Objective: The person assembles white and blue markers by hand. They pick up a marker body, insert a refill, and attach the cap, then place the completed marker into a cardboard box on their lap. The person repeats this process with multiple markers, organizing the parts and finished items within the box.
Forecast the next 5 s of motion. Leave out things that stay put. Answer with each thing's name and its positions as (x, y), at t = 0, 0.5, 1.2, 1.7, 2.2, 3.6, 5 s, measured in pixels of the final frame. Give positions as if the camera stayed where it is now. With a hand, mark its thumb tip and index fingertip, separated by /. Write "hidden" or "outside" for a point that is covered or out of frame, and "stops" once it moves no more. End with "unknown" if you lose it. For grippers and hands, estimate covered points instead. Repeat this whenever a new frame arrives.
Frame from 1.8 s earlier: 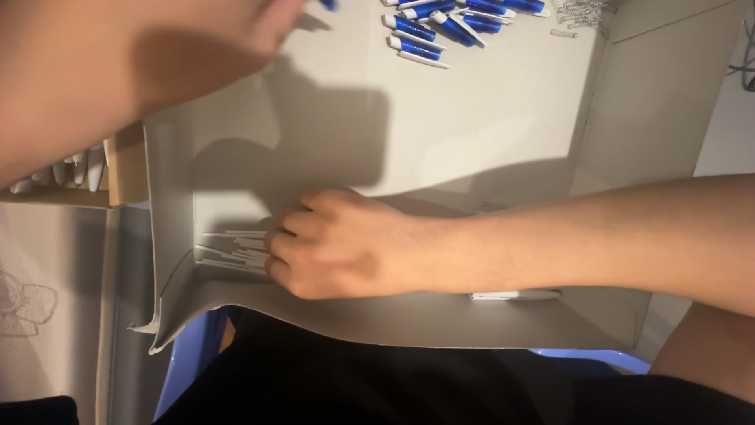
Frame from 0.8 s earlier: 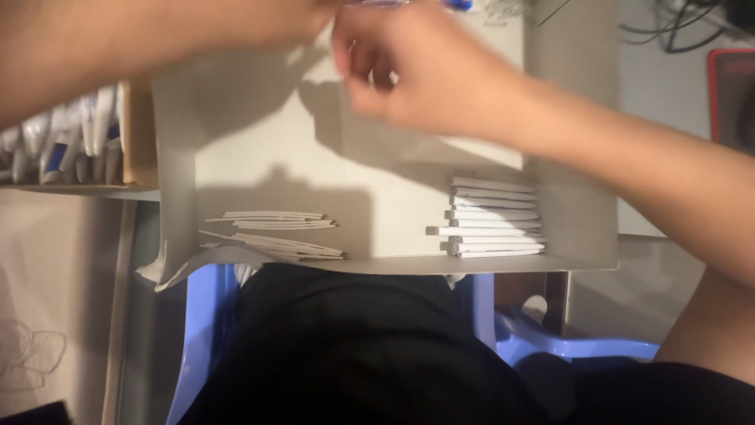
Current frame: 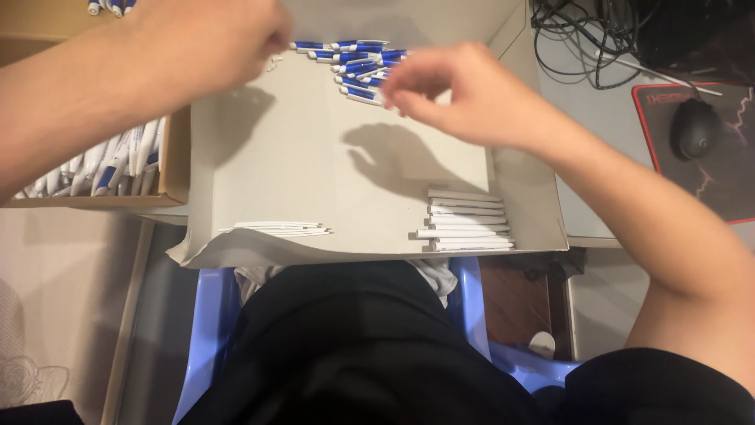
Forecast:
white pen barrel: hidden hidden hidden hidden (121, 111) hidden (389, 132)
blue pen cap with white clip: hidden hidden hidden hidden (129, 80) hidden (338, 131)
left hand: (243, 55)/(247, 68) (134, 5)/(134, 7) (157, 73)/(157, 54) (149, 84)/(156, 68) (137, 59)/(139, 57) unknown
right hand: (391, 99)/(382, 97) (414, 121)/(404, 122) (418, 124)/(416, 136) (420, 126)/(417, 138) (423, 114)/(419, 126) (416, 94)/(419, 86) (426, 133)/(421, 150)

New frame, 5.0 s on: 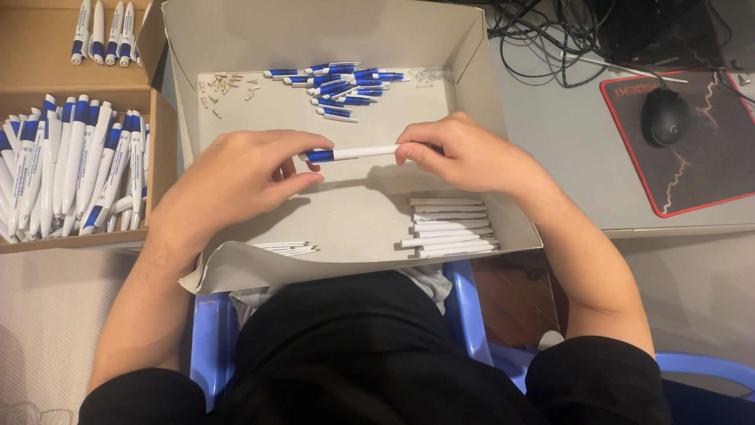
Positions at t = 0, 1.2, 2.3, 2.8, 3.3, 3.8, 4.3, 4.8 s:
white pen barrel: (368, 151) (370, 163) (379, 164) (378, 164) (379, 162) (380, 161) (379, 160) (378, 150)
left hand: (317, 179)/(327, 149) (300, 178)/(305, 174) (300, 174)/(304, 185) (303, 174)/(308, 183) (303, 172)/(308, 181) (304, 172)/(308, 183) (300, 171)/(311, 173) (291, 163)/(313, 154)
right hand: (404, 149)/(402, 166) (411, 162)/(412, 171) (421, 163)/(426, 167) (427, 155)/(432, 178) (425, 157)/(428, 171) (423, 160)/(425, 161) (419, 171)/(420, 165) (432, 190)/(430, 185)

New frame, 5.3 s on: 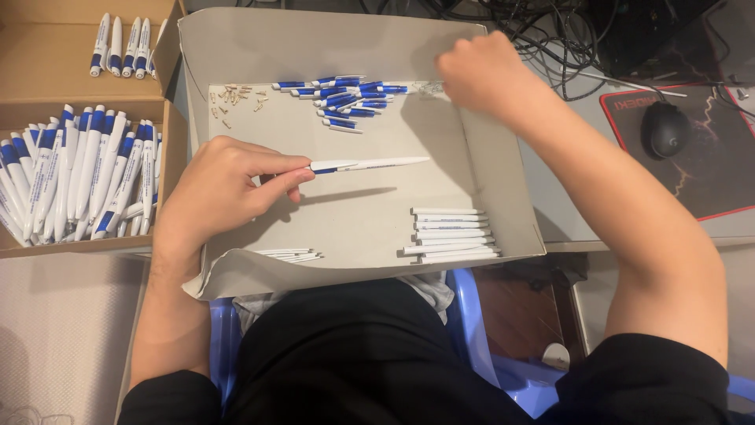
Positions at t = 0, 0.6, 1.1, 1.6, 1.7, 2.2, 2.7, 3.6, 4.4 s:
white pen barrel: (380, 163) (372, 166) (378, 171) (376, 169) (376, 169) (379, 172) (378, 174) stops
right hand: (460, 77)/(462, 83) (401, 158)/(417, 182) (404, 176)/(411, 174) (408, 170)/(409, 174) (408, 174)/(411, 170) (410, 175)/(405, 173) (410, 174)/(405, 176) (414, 172)/(410, 187) (415, 180)/(414, 185)

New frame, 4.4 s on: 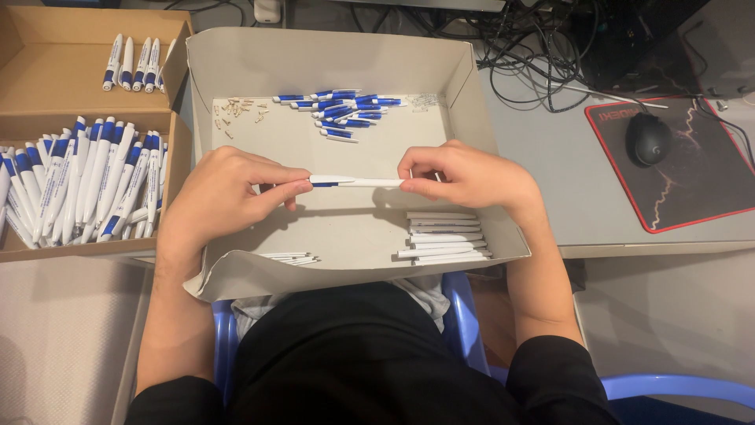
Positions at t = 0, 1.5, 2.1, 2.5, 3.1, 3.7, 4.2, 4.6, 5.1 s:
white pen barrel: (375, 183) (402, 167) (412, 170) (406, 181) (407, 186) (405, 188) (405, 186) (404, 180) (401, 193)
blue pen cap with white clip: (324, 181) (307, 209) (301, 150) (238, 78) (337, 88) (349, 96) (361, 110) stops
left hand: (296, 184)/(318, 177) (284, 169)/(302, 166) (253, 110)/(262, 133) (211, 70)/(201, 92) (313, 71)/(300, 78) (329, 80)/(311, 84) (323, 100)/(315, 99) (369, 192)/(356, 195) (374, 205)/(355, 196)
right hand: (409, 184)/(408, 189) (427, 174)/(411, 176) (436, 176)/(427, 175) (431, 182)/(420, 182) (428, 185)/(421, 184) (427, 186)/(418, 185) (429, 186)/(421, 184) (430, 181)/(420, 181) (394, 196)/(382, 190)

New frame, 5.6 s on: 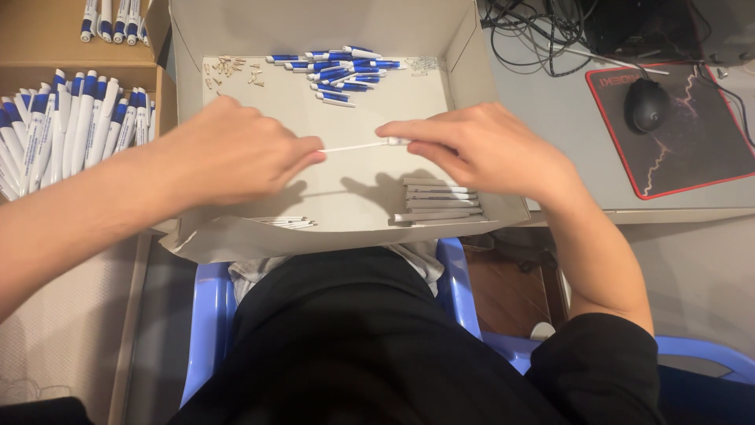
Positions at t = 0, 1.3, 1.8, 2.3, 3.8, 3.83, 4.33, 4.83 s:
white pen barrel: (403, 141) (431, 220) (423, 219) (445, 212) stops
thin white ink refill: (352, 148) (327, 161) (333, 167) (344, 171) (266, 213) (266, 213) (251, 216) (251, 216)
left hand: (314, 156)/(300, 162) (290, 169)/(257, 174) (295, 173)/(266, 176) (309, 178)/(285, 172) (238, 185)/(226, 189) (235, 186)/(225, 190) (130, 22)/(106, 50) (120, 86)/(90, 90)
right hand: (413, 142)/(380, 134) (446, 219)/(432, 220) (438, 222)/(441, 218) (391, 173)/(387, 174) (448, 37)/(450, 41) (444, 37)/(451, 42) (426, 85)/(430, 90) (413, 163)/(414, 168)

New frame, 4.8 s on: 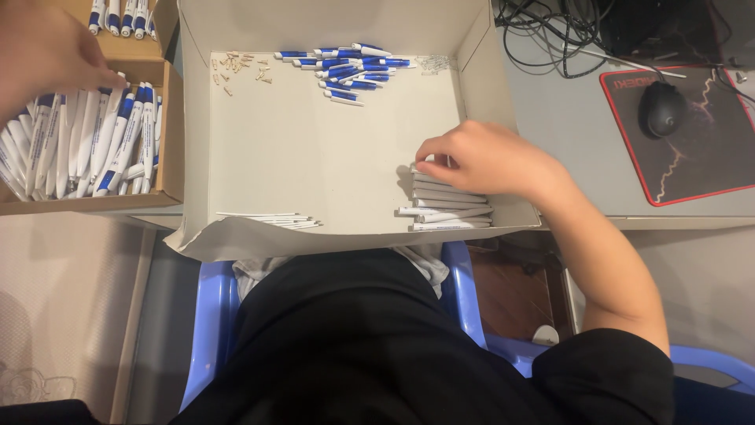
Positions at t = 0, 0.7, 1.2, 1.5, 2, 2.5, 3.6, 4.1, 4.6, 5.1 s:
white and blue pen: (108, 124) (98, 110) (206, 114) (345, 120) (380, 148) (381, 149) (366, 147) (362, 162) (367, 157) (363, 153)
left hand: (129, 80)/(100, 84) (121, 66)/(96, 84) unknown
right hand: (424, 165)/(424, 170) (425, 168)/(424, 175) (424, 127)/(413, 118) (416, 149)/(389, 106) (425, 149)/(416, 158) (420, 157)/(414, 157) (428, 141)/(431, 170) (422, 161)/(425, 174) (431, 150)/(432, 170) (429, 149)/(426, 160)

